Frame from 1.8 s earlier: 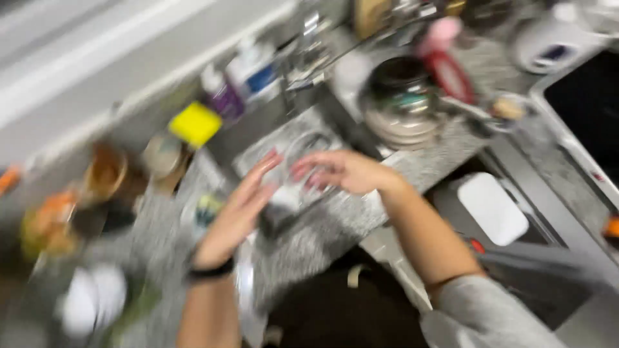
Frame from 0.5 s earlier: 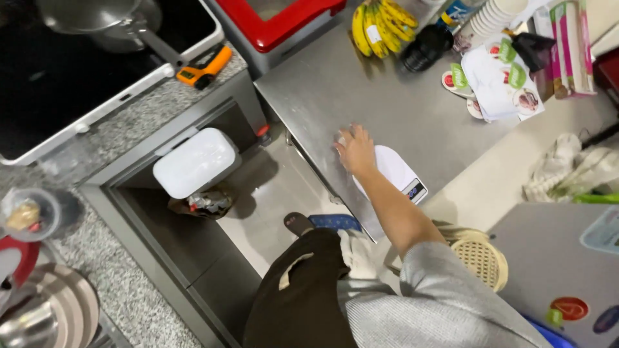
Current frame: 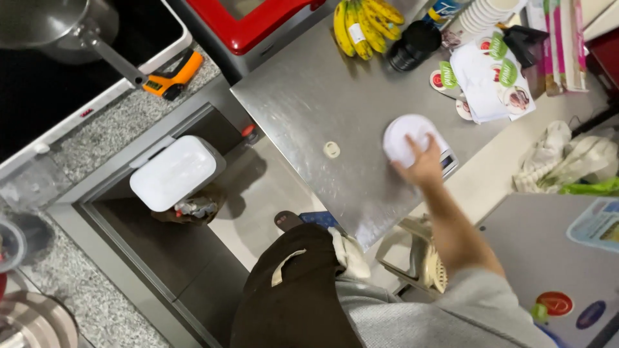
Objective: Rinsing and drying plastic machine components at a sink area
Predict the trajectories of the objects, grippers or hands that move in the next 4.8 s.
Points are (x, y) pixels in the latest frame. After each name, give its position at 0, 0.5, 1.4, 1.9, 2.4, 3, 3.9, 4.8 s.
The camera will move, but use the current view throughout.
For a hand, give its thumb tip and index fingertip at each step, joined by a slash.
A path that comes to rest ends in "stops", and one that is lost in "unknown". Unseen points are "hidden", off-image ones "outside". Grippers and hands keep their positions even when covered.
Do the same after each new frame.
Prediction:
white digital kitchen scale: (418, 147) (387, 157) hidden hidden hidden hidden hidden hidden
right hand: (393, 163)/(407, 135) (252, 176)/(249, 157) outside outside outside outside outside outside

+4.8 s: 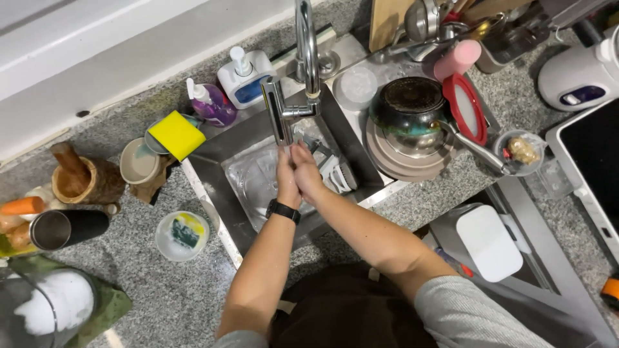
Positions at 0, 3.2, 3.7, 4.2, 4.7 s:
white flexible gasket ring: (293, 164) outside hidden hidden hidden
metal mixing paddle with white scraper blades: (324, 158) (324, 158) (303, 139) (304, 156) (282, 174)
left hand: (278, 135)/(274, 124) (277, 191)/(280, 183) (307, 149)/(288, 153) (308, 162)/(300, 157) (287, 174)/(282, 168)
right hand: (294, 146)/(296, 140) outside (423, 226)/(431, 214) (379, 196)/(376, 186) (264, 143)/(261, 149)

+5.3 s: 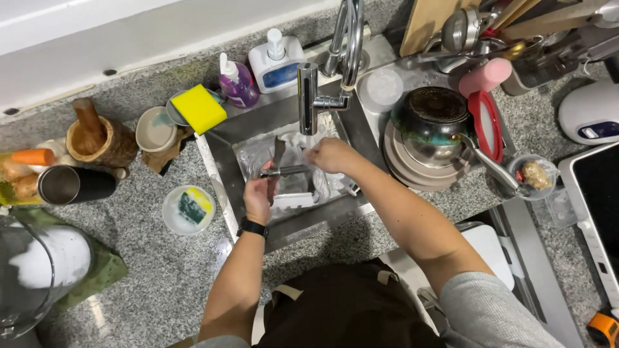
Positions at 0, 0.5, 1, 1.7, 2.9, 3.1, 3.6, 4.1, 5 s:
metal mixing paddle with white scraper blades: (288, 172) (292, 186) (294, 187) (285, 175) (292, 179) (299, 177) (294, 165) (292, 167) (303, 157)
white toothbrush: hidden hidden hidden hidden (281, 147) (300, 148) (306, 160) (312, 172) (319, 147)
left hand: (259, 177)/(273, 166) (258, 185)/(269, 189) (261, 188)/(267, 192) (265, 170)/(274, 175) (270, 166)/(277, 168) (280, 164)/(282, 166) (286, 165)/(291, 165) (266, 160)/(290, 155) (267, 131)/(302, 137)
right hand: (303, 160)/(308, 160) (292, 131)/(285, 139) (288, 136)/(284, 143) (298, 170)/(302, 172) (291, 155)/(289, 151) (311, 150)/(314, 152) (330, 164)/(329, 163) (325, 180)/(327, 182) (333, 142)/(335, 143)

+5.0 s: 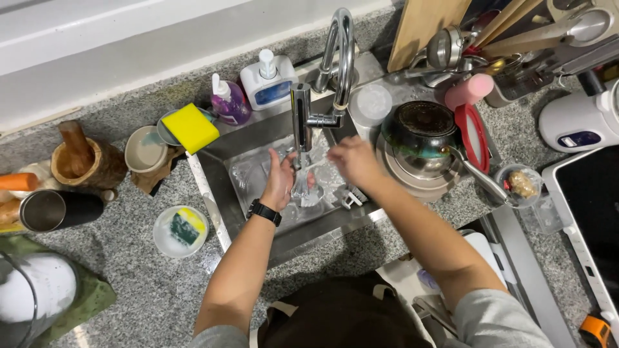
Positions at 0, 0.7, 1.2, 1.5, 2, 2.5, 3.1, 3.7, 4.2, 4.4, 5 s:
metal mixing paddle with white scraper blades: (301, 174) (290, 168) (296, 159) (296, 160) (289, 160) (280, 162) (292, 169) (284, 176) (299, 181) (302, 178) (302, 174)
white toothbrush: (317, 164) (329, 186) (320, 187) (313, 181) (338, 170) (330, 163) (330, 166) (371, 59) (363, 55) (390, 75) (361, 110)
left hand: (264, 149)/(299, 153) (263, 153)/(273, 151) (281, 176)/(286, 168) (282, 175)/(282, 164) (266, 168)/(276, 163) (255, 171)/(264, 168) (265, 178)/(277, 180) (295, 168)/(295, 171) (302, 162)/(275, 153) (289, 146)/(270, 140) (315, 137)/(299, 128)
right hand: (331, 158)/(333, 160) (330, 188)/(330, 188) (327, 196)/(328, 195) (317, 199)/(318, 201) (344, 182)/(348, 182) (341, 170)/(347, 174) (337, 167)/(341, 170) (349, 71)/(347, 76) (348, 76)/(343, 74) (361, 78)/(354, 76) (328, 118)/(327, 112)

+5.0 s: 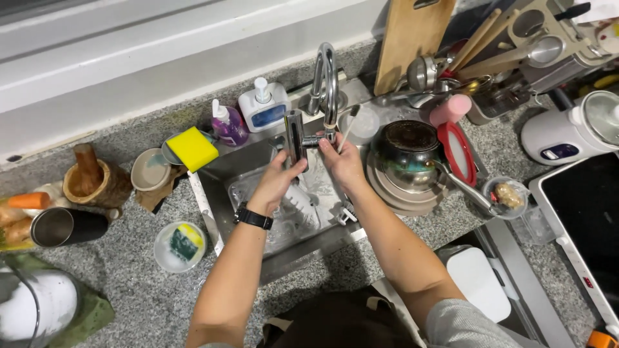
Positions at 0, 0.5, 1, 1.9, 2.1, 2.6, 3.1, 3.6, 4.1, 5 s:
metal mixing paddle with white scraper blades: (295, 191) (291, 185) (296, 186) (294, 180) (288, 193) (277, 204) (284, 200) (277, 192) (272, 188) (279, 191)
white toothbrush: (346, 130) (339, 128) (348, 122) (346, 93) (356, 121) (315, 169) (368, 166) (303, 186) (301, 190) (295, 180)
chrome faucet with swivel spray head: (299, 138) (294, 143) (297, 145) (294, 144) (294, 144) (298, 147) (303, 153) stops
left hand: (305, 156)/(291, 150) (301, 138)/(295, 151) (301, 140)/(298, 150) (290, 147)/(287, 153) (273, 159)/(285, 167) (275, 191)/(251, 191) (280, 190)/(264, 189) (276, 196)/(268, 196) (267, 193)/(255, 189) (290, 186)/(285, 191)
right hand: (317, 139)/(316, 134) (316, 140)/(313, 134) (330, 132)/(322, 126) (340, 104)/(337, 98) (356, 115)/(350, 113) (298, 181)/(307, 163) (340, 175)/(334, 171) (303, 188)/(301, 185) (295, 195)/(298, 200) (298, 186)/(309, 182)

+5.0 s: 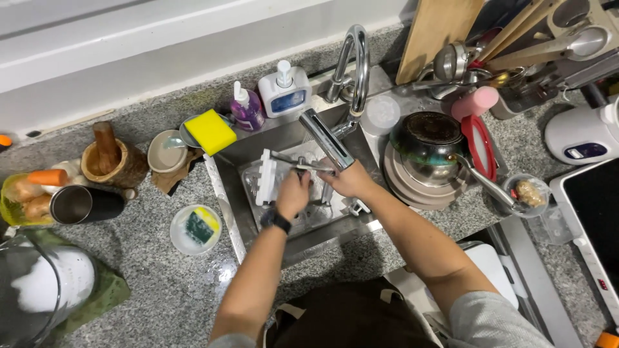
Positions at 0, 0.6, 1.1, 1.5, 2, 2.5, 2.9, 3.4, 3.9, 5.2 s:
metal mixing paddle with white scraper blades: (295, 179) (279, 156) (278, 161) (276, 160) (273, 173) (287, 177) (289, 178) (293, 180) (293, 180) (304, 181)
white toothbrush: (314, 168) (310, 196) (330, 171) (330, 177) (336, 173) (342, 182) (343, 184) (328, 179) (340, 180) (332, 179)
left hand: (308, 175)/(301, 179) (292, 161)/(286, 156) (285, 165)/(281, 161) (281, 162)/(279, 163) (286, 171)/(282, 168) (300, 189)/(299, 174) (304, 193)/(302, 179) (311, 189)/(309, 176) (309, 192)/(308, 177) (328, 191)/(320, 185)
right hand: (317, 174)/(328, 171) (322, 200)/(320, 197) (334, 185)/(337, 187) (341, 185)/(342, 183) (339, 181)/(340, 180) (351, 191)/(352, 191) (353, 185)/(354, 186) (341, 189)/(346, 188) (354, 185)/(359, 187) (341, 177)/(349, 177)

